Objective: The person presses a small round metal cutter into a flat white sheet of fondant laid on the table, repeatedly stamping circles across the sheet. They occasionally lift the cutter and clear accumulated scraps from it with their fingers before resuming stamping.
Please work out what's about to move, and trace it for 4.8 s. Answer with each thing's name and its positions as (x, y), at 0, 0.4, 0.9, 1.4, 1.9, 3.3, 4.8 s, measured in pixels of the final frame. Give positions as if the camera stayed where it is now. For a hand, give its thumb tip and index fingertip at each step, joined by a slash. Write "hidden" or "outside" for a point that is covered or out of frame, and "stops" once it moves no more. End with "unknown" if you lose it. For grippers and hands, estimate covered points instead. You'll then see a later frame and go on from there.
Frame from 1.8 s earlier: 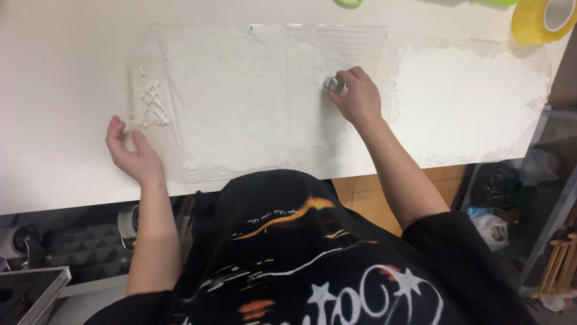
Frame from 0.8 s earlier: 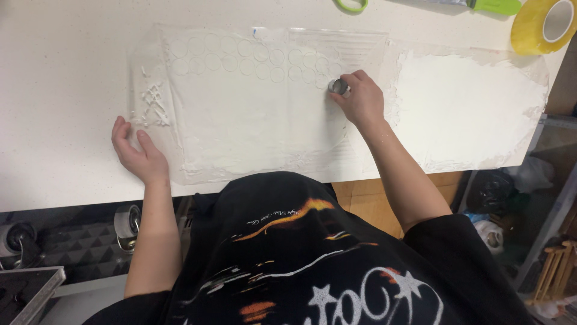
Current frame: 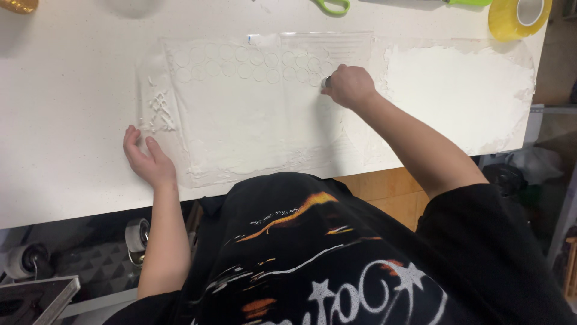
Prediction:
small round metal cutter: (326, 83) (327, 84) (364, 112) (232, 112) (187, 93) (187, 92) (203, 90)
left hand: (148, 136)/(137, 129) (151, 133)/(130, 124) (154, 136)/(129, 124) (167, 140)/(148, 124) (164, 147)/(148, 130) stops
right hand: (324, 95)/(342, 90) (325, 96)/(338, 88) (366, 115)/(372, 104) (237, 120)/(238, 99) (192, 103)/(186, 85) (194, 100)/(194, 89) (205, 102)/(204, 85)

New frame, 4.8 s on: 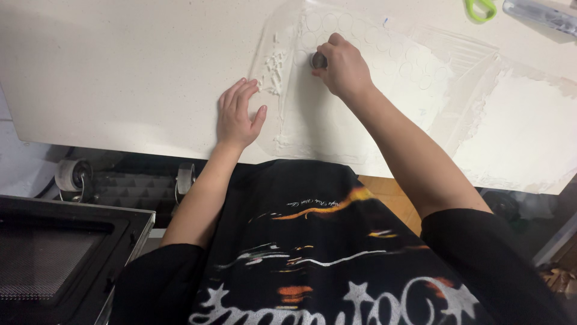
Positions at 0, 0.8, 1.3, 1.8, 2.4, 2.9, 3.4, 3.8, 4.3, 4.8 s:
small round metal cutter: (317, 60) (341, 62) (336, 61) (331, 59) (331, 60) (356, 62) (351, 63) (347, 63) (345, 63) (354, 62)
right hand: (315, 74)/(320, 56) (336, 76)/(344, 49) (334, 75)/(339, 57) (330, 74)/(344, 64) (332, 74)/(344, 67) (349, 77)/(360, 59) (346, 77)/(356, 57) (343, 76)/(354, 64) (345, 75)/(356, 68) (349, 70)/(363, 62)

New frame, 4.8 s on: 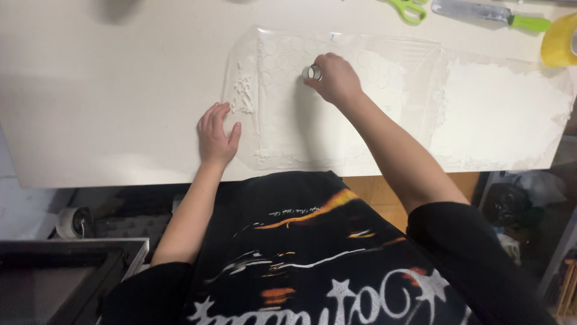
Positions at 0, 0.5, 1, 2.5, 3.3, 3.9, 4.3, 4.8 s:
small round metal cutter: (312, 73) (324, 78) (321, 79) (336, 85) (332, 85) (349, 82) (347, 88) (345, 88)
right hand: (308, 81)/(319, 72) (321, 90)/(328, 74) (317, 92)/(328, 81) (331, 95)/(338, 80) (333, 96)/(337, 84) (344, 93)/(355, 81) (343, 99)/(351, 85) (339, 97)/(354, 91)

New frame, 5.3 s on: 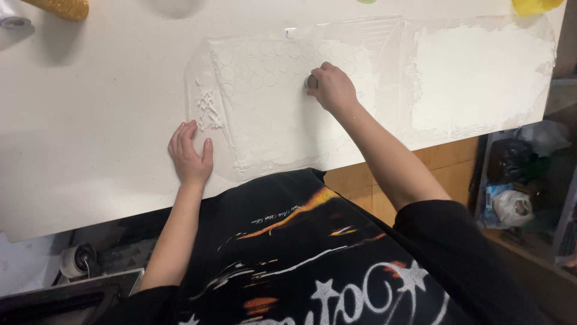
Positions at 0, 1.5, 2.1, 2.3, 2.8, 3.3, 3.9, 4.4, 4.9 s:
small round metal cutter: (311, 82) (327, 79) (325, 80) (341, 74) (344, 80) (340, 79) (339, 79) (338, 79) (363, 87)
left hand: (210, 141)/(196, 126) (210, 140)/(196, 126) (209, 139)/(195, 125) (210, 139)/(196, 125) (209, 140)/(196, 125) (209, 140)/(196, 126) (215, 145)/(204, 131) (236, 144)/(227, 133) (242, 150)/(236, 142)
right hand: (309, 94)/(316, 80) (324, 90)/(336, 79) (325, 90)/(333, 80) (334, 84)/(341, 68) (341, 91)/(346, 74) (336, 89)/(345, 78) (338, 87)/(346, 78) (336, 88)/(347, 80) (360, 96)/(363, 80)

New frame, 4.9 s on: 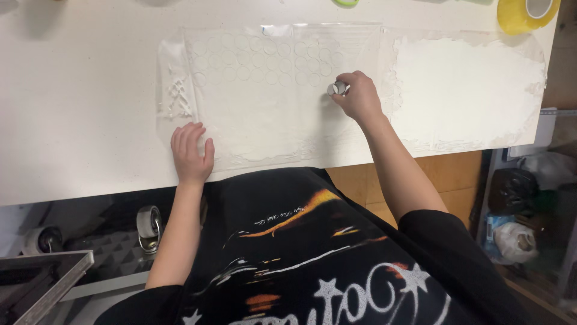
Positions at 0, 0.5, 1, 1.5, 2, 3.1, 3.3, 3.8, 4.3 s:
small round metal cutter: (337, 88) (329, 84) (327, 83) (325, 84) (325, 83) (343, 88) (342, 87) stops
left hand: (210, 140)/(203, 131) (205, 137)/(193, 124) stops
right hand: (334, 96)/(338, 82) (328, 94)/(333, 78) (324, 93)/(330, 79) (324, 93)/(331, 83) (323, 91)/(329, 83) (340, 101)/(346, 86) (339, 99)/(345, 83) (339, 97)/(344, 82) (333, 94)/(347, 86)

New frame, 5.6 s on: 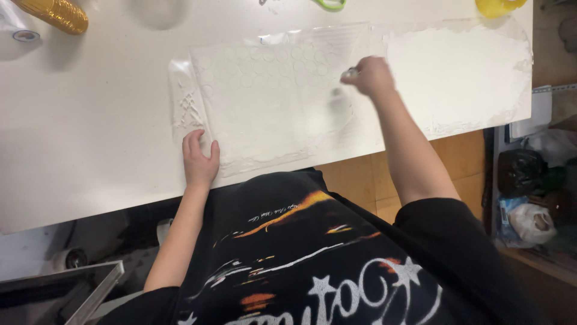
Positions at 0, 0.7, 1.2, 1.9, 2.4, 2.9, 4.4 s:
small round metal cutter: (351, 73) (248, 101) (214, 103) (213, 104) (213, 105) (231, 100) (225, 102)
left hand: (215, 143)/(202, 131) (206, 153)/(198, 144) (203, 155)/(197, 149) (200, 155)/(195, 149) (200, 154)/(196, 148) (198, 152)/(194, 145) (197, 149)/(194, 143)
right hand: (340, 80)/(357, 74) (249, 110)/(248, 92) (216, 114)/(211, 98) (216, 115)/(221, 102) (216, 116)/(219, 102) (233, 111)/(230, 94) (228, 110)/(232, 100)

